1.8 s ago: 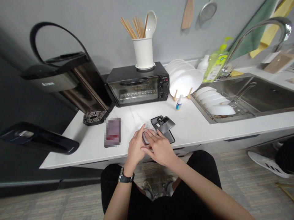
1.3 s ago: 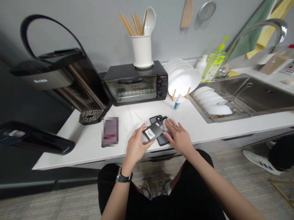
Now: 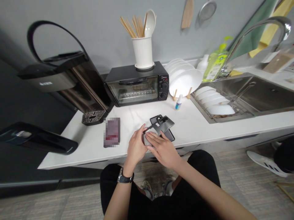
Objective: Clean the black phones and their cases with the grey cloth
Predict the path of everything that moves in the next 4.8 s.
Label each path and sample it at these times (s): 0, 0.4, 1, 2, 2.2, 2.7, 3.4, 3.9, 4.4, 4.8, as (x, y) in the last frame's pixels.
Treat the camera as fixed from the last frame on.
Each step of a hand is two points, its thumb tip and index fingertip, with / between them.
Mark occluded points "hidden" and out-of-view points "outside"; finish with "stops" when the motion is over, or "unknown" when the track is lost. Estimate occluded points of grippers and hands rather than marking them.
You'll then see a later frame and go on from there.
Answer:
grey cloth: (149, 138) (166, 124) (167, 130) (162, 123) (147, 135) (167, 123) (167, 123) (162, 135) (149, 135) (151, 135)
left hand: (146, 142)/(145, 125) (151, 141)/(146, 124) (151, 141)/(146, 124) (151, 142)/(146, 124) (146, 142)/(145, 125) (152, 141)/(146, 124) (152, 142)/(147, 124) (151, 142)/(146, 124) (149, 140)/(145, 124) (151, 140)/(146, 124)
right hand: (147, 147)/(145, 135) (163, 127)/(164, 118) (166, 137)/(162, 126) (157, 129)/(160, 120) (144, 142)/(146, 129) (160, 130)/(164, 118) (163, 129)/(166, 118) (161, 145)/(161, 129) (149, 142)/(149, 128) (154, 141)/(154, 126)

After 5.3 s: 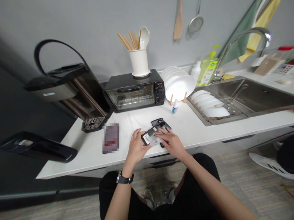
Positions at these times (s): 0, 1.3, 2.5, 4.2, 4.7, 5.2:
grey cloth: (156, 139) (154, 137) (152, 135) (140, 144) (153, 134) (161, 126)
left hand: (150, 145)/(146, 133) (148, 145)/(151, 144) (149, 142)/(150, 146) unknown
right hand: (163, 140)/(153, 135) (151, 146)/(152, 132) (152, 145)/(153, 129) (139, 160)/(140, 138) (148, 146)/(153, 129) (154, 133)/(161, 123)

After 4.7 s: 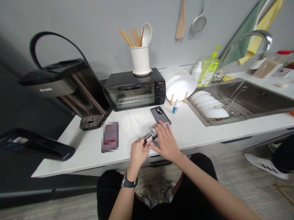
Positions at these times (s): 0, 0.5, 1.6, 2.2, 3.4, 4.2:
grey cloth: (154, 133) (162, 125) (164, 125) (160, 130) (147, 139) (165, 127)
right hand: (149, 145)/(153, 128) (155, 132)/(162, 122) (160, 133)/(163, 122) (156, 139)/(158, 130) (144, 154)/(145, 134) (159, 138)/(163, 121)

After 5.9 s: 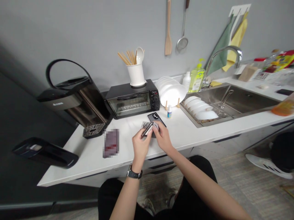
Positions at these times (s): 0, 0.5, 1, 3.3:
grey cloth: (155, 126) (155, 128) (152, 129) (149, 138)
left hand: (151, 131)/(151, 131) (157, 135)/(157, 137) (155, 136)/(157, 137) (154, 140)/(155, 141)
right hand: (153, 127)/(151, 125) (153, 129)/(151, 125) (147, 133)/(148, 129) (146, 134)/(143, 132)

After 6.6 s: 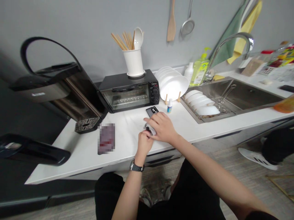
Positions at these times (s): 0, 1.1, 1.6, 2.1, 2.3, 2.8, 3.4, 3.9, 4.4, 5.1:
black phone with white label: (148, 129) (159, 132) (158, 132) (160, 131) (159, 132) (159, 132) stops
grey cloth: (152, 129) (169, 127) (166, 129) (154, 139) (156, 136) (161, 130) (156, 135) (156, 134) (155, 133) (149, 139)
left hand: (153, 134)/(154, 135) (156, 137)/(155, 139) (156, 137)/(154, 141) (152, 139)/(153, 142) (157, 137)/(156, 138) (154, 138)/(155, 139) (152, 139)/(154, 141) (150, 139)/(152, 143) (153, 138)/(155, 139) (151, 138)/(153, 141)
right hand: (144, 131)/(144, 123) (161, 127)/(166, 126) (159, 132)/(161, 127) (148, 144)/(148, 130) (164, 123)/(165, 125) (156, 133)/(157, 127) (152, 139)/(151, 127) (144, 144)/(141, 134) (157, 129)/(154, 128) (150, 132)/(150, 132)

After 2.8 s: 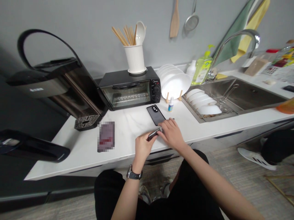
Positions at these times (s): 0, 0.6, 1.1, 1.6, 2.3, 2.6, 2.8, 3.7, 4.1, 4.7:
grey cloth: (161, 129) (156, 133) (156, 132) (156, 131) (149, 137) (159, 128) (163, 121) (141, 141) (165, 122) (165, 126)
left hand: (155, 136)/(155, 138) (153, 137)/(154, 139) (150, 137)/(152, 141) (154, 136)/(155, 137) (151, 137)/(154, 139) (155, 136)/(156, 137) (156, 135)/(156, 135) (150, 138)/(153, 140) (156, 135)/(157, 135) (161, 131)/(162, 130)
right hand: (156, 131)/(157, 126) (152, 137)/(152, 125) (144, 142)/(141, 132) (157, 127)/(154, 126) (151, 130)/(150, 130) (161, 123)/(162, 127) (167, 116)/(166, 123) (144, 140)/(139, 132) (166, 120)/(164, 125) (171, 117)/(153, 123)

